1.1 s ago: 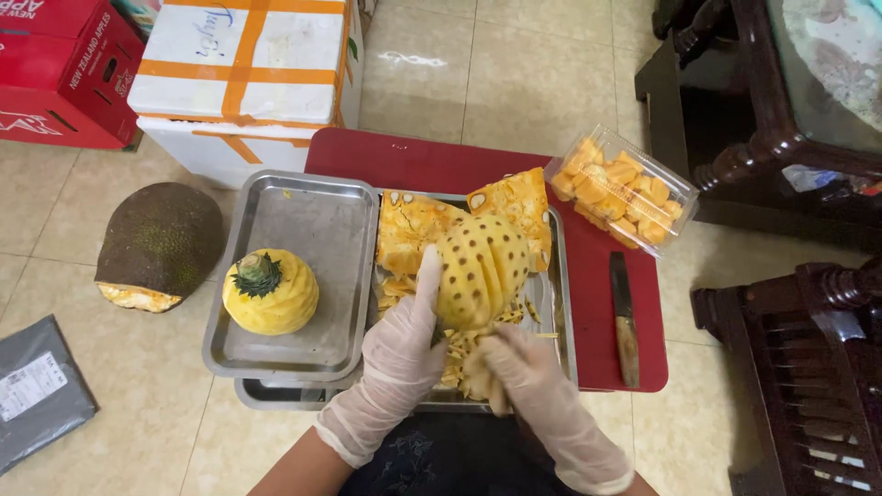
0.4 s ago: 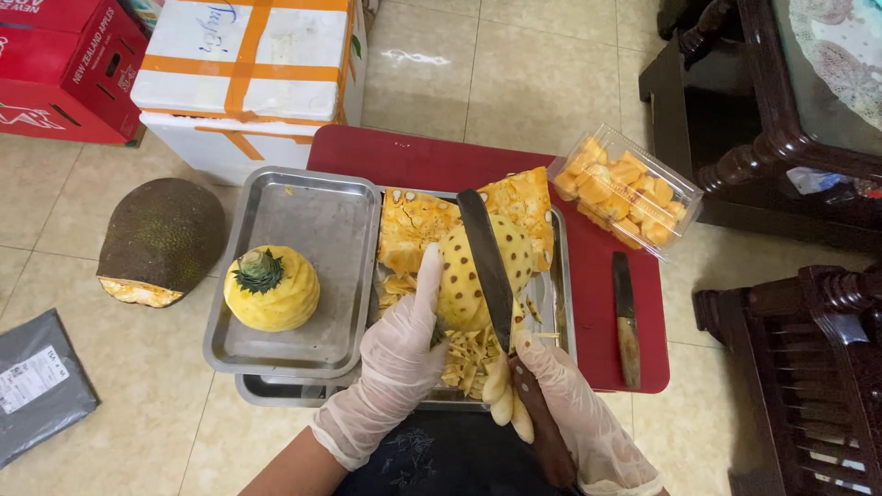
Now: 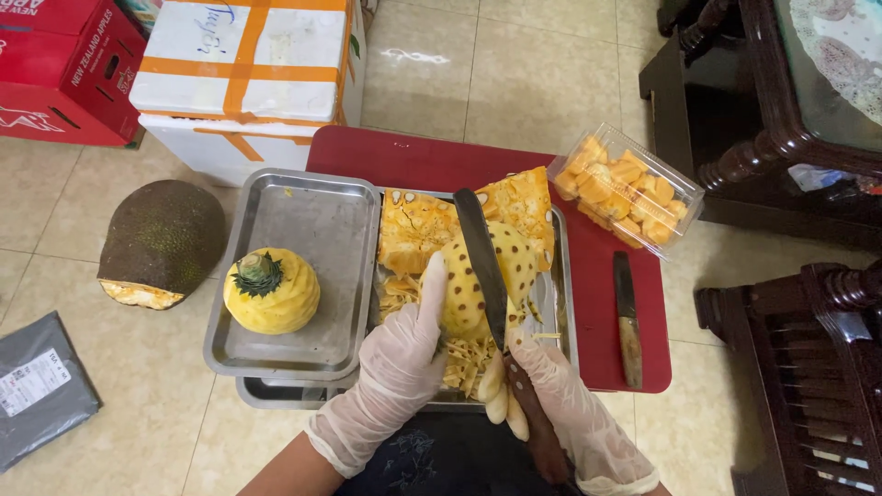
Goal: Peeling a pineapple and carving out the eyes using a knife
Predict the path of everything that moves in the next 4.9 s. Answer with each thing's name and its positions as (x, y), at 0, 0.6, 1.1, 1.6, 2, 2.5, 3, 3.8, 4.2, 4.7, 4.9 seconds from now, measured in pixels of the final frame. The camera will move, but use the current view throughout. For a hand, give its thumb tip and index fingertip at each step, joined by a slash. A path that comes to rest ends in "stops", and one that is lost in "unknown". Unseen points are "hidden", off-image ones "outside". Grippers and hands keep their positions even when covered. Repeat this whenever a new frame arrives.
peeled pineapple with brown eyes: (485, 277) (481, 295) (467, 266) (467, 264) (465, 262) (472, 254) (469, 251) (476, 261) (467, 260) (458, 257) (460, 253)
long knife with dark brown handle: (504, 344) (504, 315) (483, 352) (477, 352) (473, 345) (465, 329) (492, 339) (484, 325) (470, 316) (467, 311) (470, 305)
left hand: (430, 346)/(434, 265) (410, 327)/(462, 280) (430, 337)/(404, 259) (434, 336)/(405, 262) (436, 317)/(406, 265) (442, 319)/(421, 247) (443, 319)/(407, 238) (438, 326)/(419, 251) (423, 325)/(412, 249) (402, 296)/(418, 241) (410, 290)/(420, 238)
right hand: (521, 328)/(484, 391) (503, 288)/(478, 358) (481, 375)/(480, 383) (475, 377)/(477, 377) (465, 364)/(484, 395) (466, 354)/(466, 348) (506, 325)/(476, 391) (494, 314)/(467, 380) (475, 297)/(455, 365) (465, 299)/(454, 350) (472, 297)/(453, 352)

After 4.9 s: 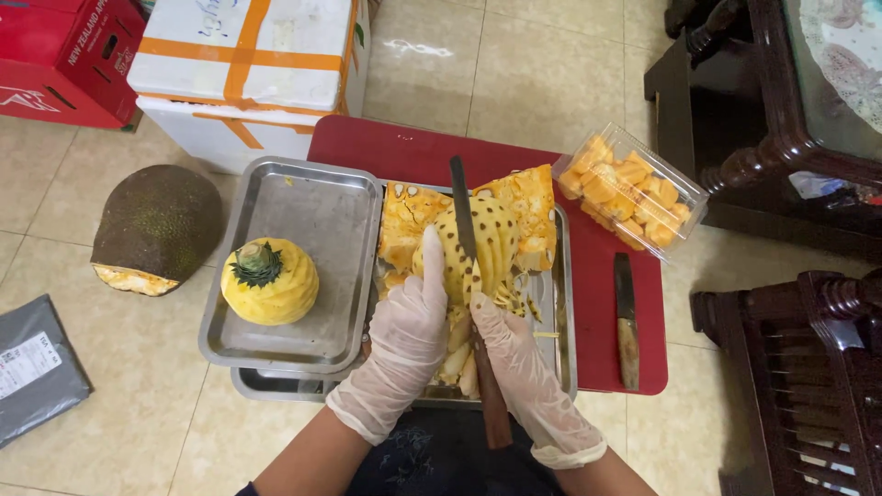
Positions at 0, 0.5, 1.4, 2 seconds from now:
peeled pineapple with brown eyes: (467, 252) (476, 254) (491, 282) (472, 287)
long knife with dark brown handle: (477, 306) (475, 330) (548, 296) (534, 300)
left hand: (415, 289)/(427, 236) (439, 290)/(433, 238) (444, 349)/(421, 263) (435, 356)/(411, 271)
right hand: (479, 298)/(458, 352) (463, 318)/(462, 358) (566, 275)/(525, 339) (564, 282)/(524, 326)

